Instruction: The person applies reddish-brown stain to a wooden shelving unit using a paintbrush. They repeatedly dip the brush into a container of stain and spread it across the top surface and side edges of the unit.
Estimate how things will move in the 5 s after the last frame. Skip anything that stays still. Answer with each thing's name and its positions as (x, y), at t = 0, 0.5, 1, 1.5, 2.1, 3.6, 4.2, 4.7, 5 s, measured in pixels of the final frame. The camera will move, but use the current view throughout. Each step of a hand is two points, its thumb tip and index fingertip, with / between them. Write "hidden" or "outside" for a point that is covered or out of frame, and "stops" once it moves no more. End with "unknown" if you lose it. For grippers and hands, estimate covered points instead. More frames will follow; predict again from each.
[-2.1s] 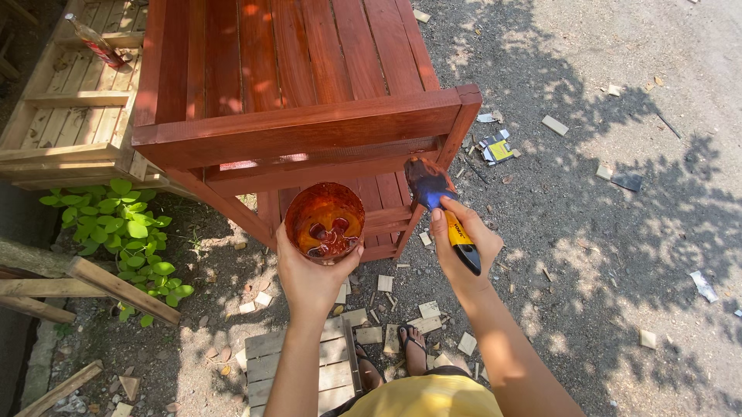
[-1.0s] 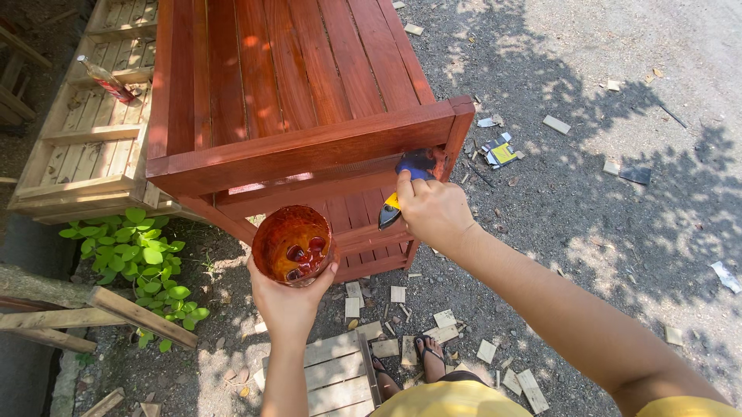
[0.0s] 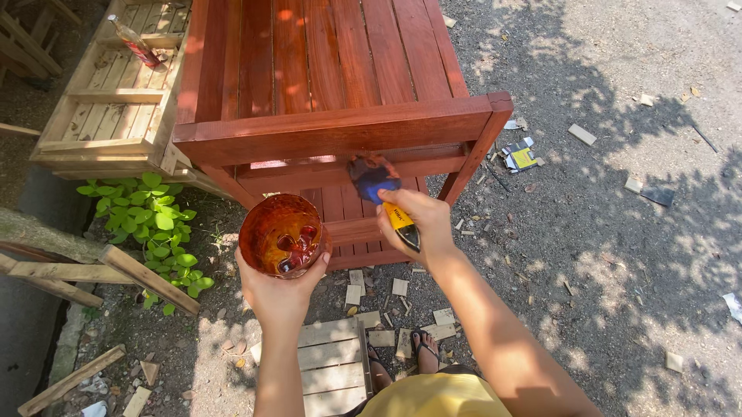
cut plastic cup of stain: (282, 235) (262, 254) (261, 247) (245, 247) (243, 243) (252, 240) (217, 249) (177, 267) (182, 264)
yellow and blue paintbrush: (387, 200) (363, 220) (292, 197) (302, 198) (302, 192) (361, 185) (255, 169) (231, 160) (254, 182)
left hand: (326, 254)/(263, 229) (303, 263)/(243, 248) (298, 262)/(225, 244) (283, 262)/(213, 243) (282, 256)/(207, 240) (291, 251)/(219, 238) (262, 256)/(180, 247) (224, 266)/(143, 263) (228, 269)/(145, 264)
right hand: (384, 210)/(385, 196) (367, 233)/(353, 213) (318, 208)/(283, 201) (321, 216)/(296, 202) (323, 205)/(295, 194) (380, 196)/(352, 189) (273, 187)/(256, 178) (254, 181)/(237, 171) (273, 197)/(252, 191)

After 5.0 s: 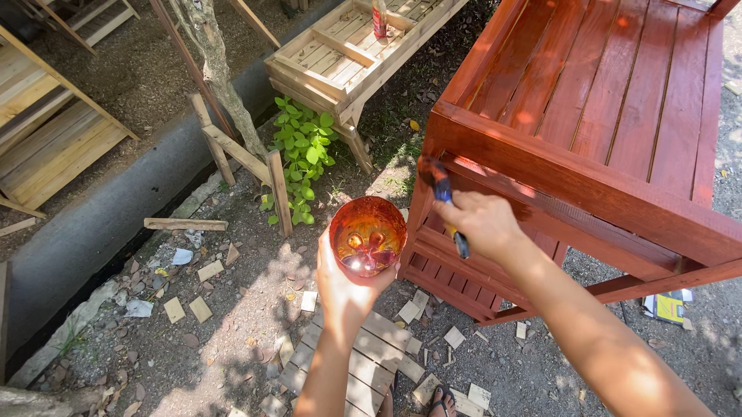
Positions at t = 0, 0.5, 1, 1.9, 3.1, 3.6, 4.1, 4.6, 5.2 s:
cut plastic cup of stain: (368, 236) (368, 239) (380, 240) (419, 238) (557, 305) (633, 390) (582, 334) (537, 312) (504, 301)
yellow and blue paintbrush: (444, 199) (436, 204) (426, 233) (557, 269) (728, 414) outside outside (650, 380) (696, 385)
left hand: (396, 263)/(345, 219) (398, 263)/(349, 219) (408, 265)/(359, 220) (443, 270)/(394, 218) (563, 349)/(541, 269) outside/(627, 343) (574, 374)/(565, 297) (533, 348)/(516, 279) (506, 339)/(485, 273)
right hand: (450, 221)/(439, 206) (445, 224)/(435, 213) (438, 250)/(428, 241) (562, 289)/(545, 270) (710, 410)/(716, 402) outside/(647, 407) outside/(709, 406) (646, 372)/(659, 359) (693, 375)/(703, 363)

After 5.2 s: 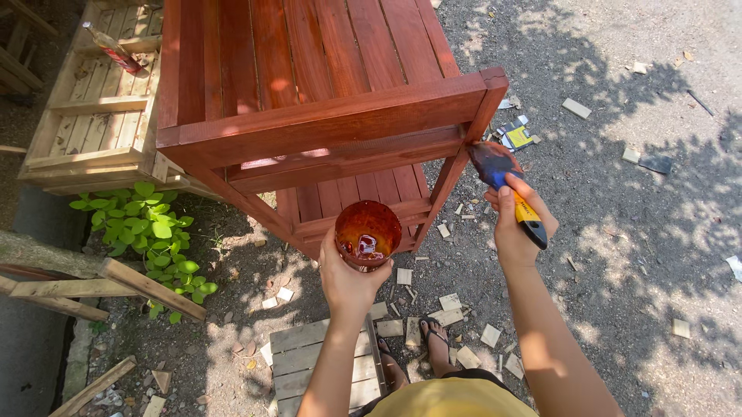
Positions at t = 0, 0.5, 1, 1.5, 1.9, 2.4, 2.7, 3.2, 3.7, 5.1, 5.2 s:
cut plastic cup of stain: (368, 234) (370, 232) (375, 229) (365, 227) (370, 225) (372, 221) (358, 224) (295, 237) (308, 230) (278, 234) (278, 234)
yellow and blue paintbrush: (510, 192) (489, 191) (476, 193) (451, 203) (454, 203) (488, 192) (438, 196) (339, 213) (467, 188) (387, 169) (457, 158)
left hand: (389, 261)/(339, 224) (392, 259)/(340, 222) (397, 258)/(347, 219) (388, 253)/(334, 217) (393, 252)/(339, 214) (395, 247)/(343, 210) (381, 249)/(327, 216) (330, 254)/(267, 232) (342, 245)/(279, 225) (317, 244)/(246, 233) (317, 245)/(247, 233)
right hand: (505, 187)/(505, 174) (484, 189)/(485, 176) (470, 190)/(472, 179) (446, 200)/(448, 190) (454, 201)/(456, 189) (475, 188)/(479, 177) (431, 199)/(432, 186) (350, 226)/(330, 209) (474, 199)/(451, 194) (406, 181)/(392, 179) (469, 170)/(446, 169)

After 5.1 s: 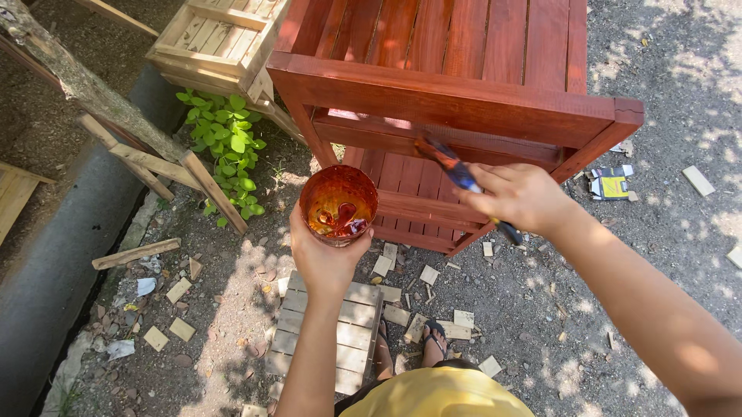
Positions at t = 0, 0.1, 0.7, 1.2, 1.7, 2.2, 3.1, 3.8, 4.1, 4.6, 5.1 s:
cut plastic cup of stain: (339, 205) (339, 205) (328, 217) (341, 208) (317, 219) (393, 211) (444, 217) (448, 216) (434, 210) (421, 214) (413, 223)
yellow and blue paintbrush: (467, 183) (548, 200) (380, 166) (514, 191) (345, 155) (498, 194) (522, 211) (563, 242) (548, 220) (532, 206) (551, 160)
left hand: (371, 229)/(312, 192) (370, 229)/(312, 193) (359, 240)/(300, 206) (372, 232)/(309, 197) (353, 235)/(289, 208) (420, 238)/(363, 199) (464, 251)/(414, 195) (469, 251)/(420, 193) (459, 245)/(402, 188) (444, 249)/(387, 195) (440, 256)/(381, 204)
right hand: (482, 202)/(468, 194) (554, 217)/(530, 207) (403, 185)/(386, 176) (534, 204)/(511, 198) (367, 170)/(353, 164) (514, 217)/(499, 206) (537, 233)/(516, 221) (567, 262)/(550, 243) (553, 239)/(533, 218) (550, 230)/(528, 198) (534, 155)/(555, 148)

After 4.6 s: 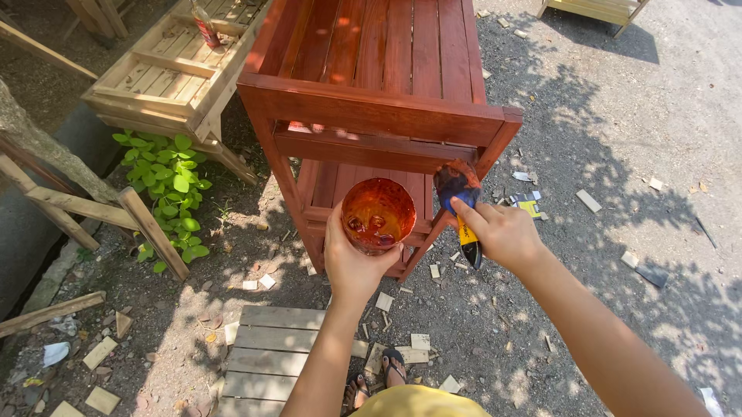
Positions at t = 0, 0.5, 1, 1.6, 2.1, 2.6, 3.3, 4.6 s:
cut plastic cup of stain: (378, 215) (372, 223) (339, 230) (302, 238) (355, 233) (454, 235) (605, 187) (635, 22)
yellow and blue paintbrush: (463, 210) (472, 172) (404, 215) (311, 162) (407, 186) (497, 205) (681, 166) outside
left hand: (399, 244)/(349, 201) (396, 250)/(344, 209) (363, 253)/(305, 218) (329, 261)/(264, 230) (378, 259)/(324, 217) (470, 263)/(428, 215) (618, 217)/(583, 172) (645, 45)/(618, 13)
right hand: (479, 228)/(459, 203) (459, 168)/(473, 163) (395, 220)/(396, 200) (323, 177)/(303, 162) (419, 198)/(401, 183) (496, 215)/(495, 197) (679, 164)/(678, 150) outside

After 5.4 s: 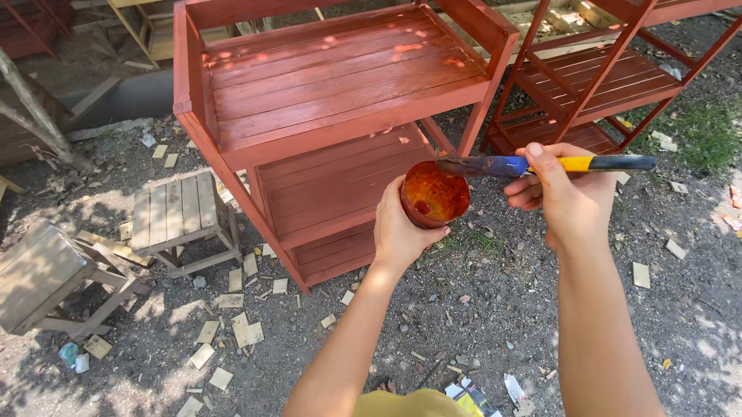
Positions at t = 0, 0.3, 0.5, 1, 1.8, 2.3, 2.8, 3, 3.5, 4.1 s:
cut plastic cup of stain: (435, 195) (440, 194) (437, 181) (442, 157) (360, 154) (337, 127) (318, 81) (309, 60) (300, 37) (293, 4)
yellow and blue paintbrush: (543, 166) (464, 180) (443, 167) (456, 142) (374, 146) (353, 118) (333, 70) (323, 51) (313, 29) outside
red-stained wooden shelving unit: (345, 133) (345, 133) (345, 133) (345, 133) (345, 133) (345, 133) (336, 78) (333, 64) (325, 56) (321, 50)
left hand: (448, 232)/(408, 178) (451, 225)/(416, 176) (451, 213)/(417, 168) (462, 174)/(420, 147) (380, 166)/(338, 149) (360, 140)/(318, 124) (340, 91)/(298, 74) (330, 71)/(288, 53) (321, 47)/(282, 31) (313, 15)/outside
right hand: (531, 149)/(524, 158) (449, 177)/(455, 185) (435, 170)/(445, 173) (454, 145)/(452, 140) (387, 132)/(387, 137) (367, 121)/(373, 125) (344, 64)/(352, 68) (340, 44)/(345, 32) (325, 23)/outside (317, 9)/outside

